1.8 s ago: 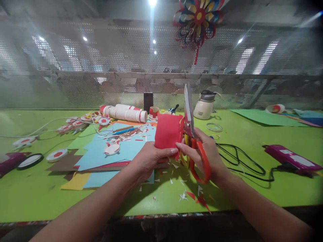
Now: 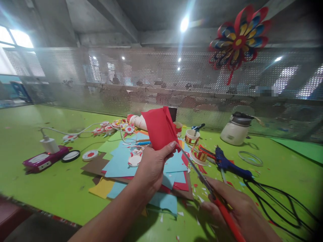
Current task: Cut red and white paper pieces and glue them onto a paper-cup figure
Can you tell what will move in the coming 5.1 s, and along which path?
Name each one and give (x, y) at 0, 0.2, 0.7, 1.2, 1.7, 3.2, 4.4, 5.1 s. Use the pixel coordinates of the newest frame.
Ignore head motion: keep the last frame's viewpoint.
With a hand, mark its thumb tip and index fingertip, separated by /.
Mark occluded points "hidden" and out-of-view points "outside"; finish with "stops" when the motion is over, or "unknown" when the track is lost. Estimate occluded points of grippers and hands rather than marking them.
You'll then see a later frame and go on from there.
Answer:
red and yellow handled scissors: (212, 194) (212, 194) (212, 194) (212, 194) (213, 195) (220, 186) (226, 182) (230, 182)
red paper sheet: (161, 128) (160, 128) (159, 129) (159, 130) (160, 130) (158, 131) (195, 165) (192, 163)
left hand: (177, 142)/(174, 140) (177, 142)/(174, 140) (176, 142)/(173, 138) (177, 144)/(173, 139) (177, 143)/(173, 138) (172, 142)/(169, 142) (208, 176)/(207, 171) (210, 175)/(208, 172)
right hand: (203, 203)/(196, 182) (202, 200)/(196, 181) (201, 201)/(197, 178) (201, 199)/(198, 177) (201, 199)/(198, 180) (211, 189)/(202, 183) (210, 183)/(206, 166) (211, 184)/(208, 159)

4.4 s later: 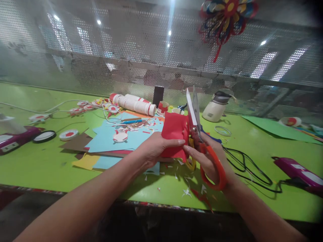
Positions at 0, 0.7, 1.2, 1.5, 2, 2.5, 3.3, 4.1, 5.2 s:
red and yellow handled scissors: (199, 143) (201, 142) (205, 142) (205, 141) (198, 148) (183, 157) (187, 156) (186, 157) (183, 155)
red paper sheet: (175, 133) (172, 132) (174, 134) (173, 132) (158, 120) (130, 103) (139, 104) (138, 106) (141, 113)
left hand: (185, 140)/(185, 139) (186, 139)/(186, 139) (187, 140)/(187, 136) (187, 138)/(186, 136) (171, 124)/(170, 120) (146, 106)/(143, 106) (152, 110)/(150, 111) (152, 110)/(150, 111) (155, 113)/(153, 110)
right hand: (186, 145)/(184, 134) (187, 146)/(186, 127) (190, 147)/(190, 127) (191, 145)/(190, 126) (190, 149)/(181, 141) (184, 156)/(173, 160) (183, 153)/(177, 163) (176, 159)/(175, 151) (175, 158)/(179, 145)

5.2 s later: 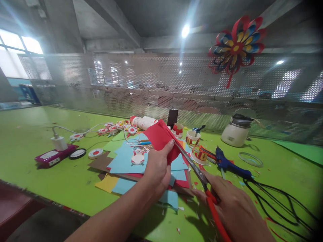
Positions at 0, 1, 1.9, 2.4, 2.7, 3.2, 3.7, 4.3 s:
red and yellow handled scissors: (205, 188) (206, 188) (206, 189) (203, 190) (204, 192) (187, 182) (191, 193) (191, 193)
red paper sheet: (161, 138) (163, 138) (163, 139) (154, 138) (153, 141) (158, 140) (173, 147) (175, 150)
narrow red paper strip: hidden hidden hidden hidden hidden (169, 147) (180, 158) (187, 164)
left hand: (174, 140)/(171, 136) (177, 141)/(173, 136) (176, 142)/(173, 137) (165, 142)/(164, 140) (162, 142)/(162, 141) (165, 142)/(166, 141) (182, 155)/(183, 151) (182, 158)/(183, 154)
right hand: (197, 191)/(199, 175) (198, 191)/(198, 173) (197, 190)/(194, 179) (193, 190)/(192, 183) (194, 192)/(195, 189) (188, 181)/(188, 176) (183, 149)/(184, 153) (190, 153)/(192, 156)

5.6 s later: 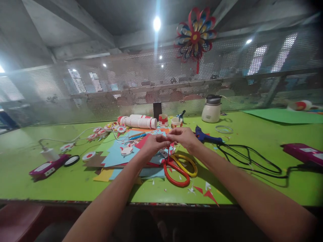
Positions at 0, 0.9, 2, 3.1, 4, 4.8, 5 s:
narrow red paper strip: (170, 145) (171, 140) (172, 140) (172, 140) (173, 140) (173, 135) (173, 135)
left hand: (172, 143)/(170, 144) (172, 144)/(169, 146) (174, 151)/(170, 150) (172, 153)/(171, 144) (172, 151)/(171, 141) (171, 145)/(167, 145) (171, 144)/(168, 144)
right hand: (167, 137)/(169, 137) (168, 134)/(171, 136) (170, 132)/(175, 134) (171, 129)/(176, 132) (173, 128)/(177, 130) (176, 124)/(179, 126) (177, 123)/(180, 125)

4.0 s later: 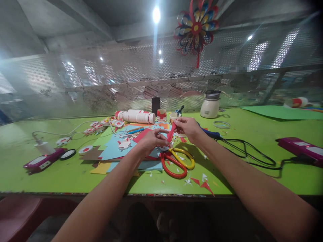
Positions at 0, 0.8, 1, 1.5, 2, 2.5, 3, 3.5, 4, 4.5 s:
red and yellow handled scissors: (174, 159) (174, 159) (174, 159) (174, 159) (174, 159) (174, 159) (174, 159) (174, 159) (173, 159) (171, 152)
narrow red paper strip: (171, 133) (171, 128) (171, 128) (169, 118) (150, 108) (168, 116) (170, 117) (167, 118) (144, 103) (138, 104)
left hand: (170, 144)/(169, 134) (170, 138)/(165, 138) (169, 137)/(166, 137) (164, 130)/(162, 131) (149, 120)/(148, 120) (165, 129)/(165, 126) (166, 131)/(166, 127) (165, 128)/(165, 129) (147, 117)/(147, 116) (143, 116)/(142, 115)
right hand: (171, 121)/(175, 124) (175, 117)/(178, 119) (175, 116)/(178, 118) (180, 109)/(178, 119) (162, 132)/(164, 137) (164, 125)/(165, 128) (166, 126)/(166, 127) (168, 123)/(167, 126) (174, 161)/(167, 150) (174, 158)/(171, 152)

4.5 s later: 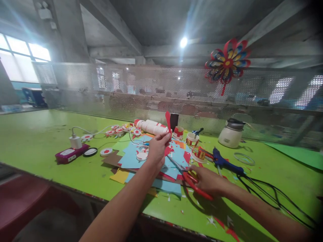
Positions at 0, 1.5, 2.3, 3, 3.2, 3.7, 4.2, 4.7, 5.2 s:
red and yellow handled scissors: (188, 176) (203, 172) (203, 173) (205, 171) (204, 171) (207, 168) (210, 170) (215, 170) (215, 170)
narrow red paper strip: (169, 123) (170, 124) (171, 124) (183, 128) (184, 134) (181, 122) (181, 131) (180, 137) (185, 140)
left hand: (172, 135)/(170, 134) (172, 134)/(171, 135) (173, 134)/(172, 135) (174, 136)/(174, 134) (172, 135)/(172, 134) (172, 133)/(172, 130) (176, 136)/(175, 136) (177, 136)/(176, 138) (178, 137)/(177, 138)
right hand: (194, 186)/(189, 177) (200, 178)/(192, 164) (201, 177)/(192, 163) (204, 176)/(195, 162) (201, 175)/(195, 161) (204, 172)/(199, 159) (206, 174)/(199, 159) (211, 176)/(203, 160) (211, 177)/(203, 160)

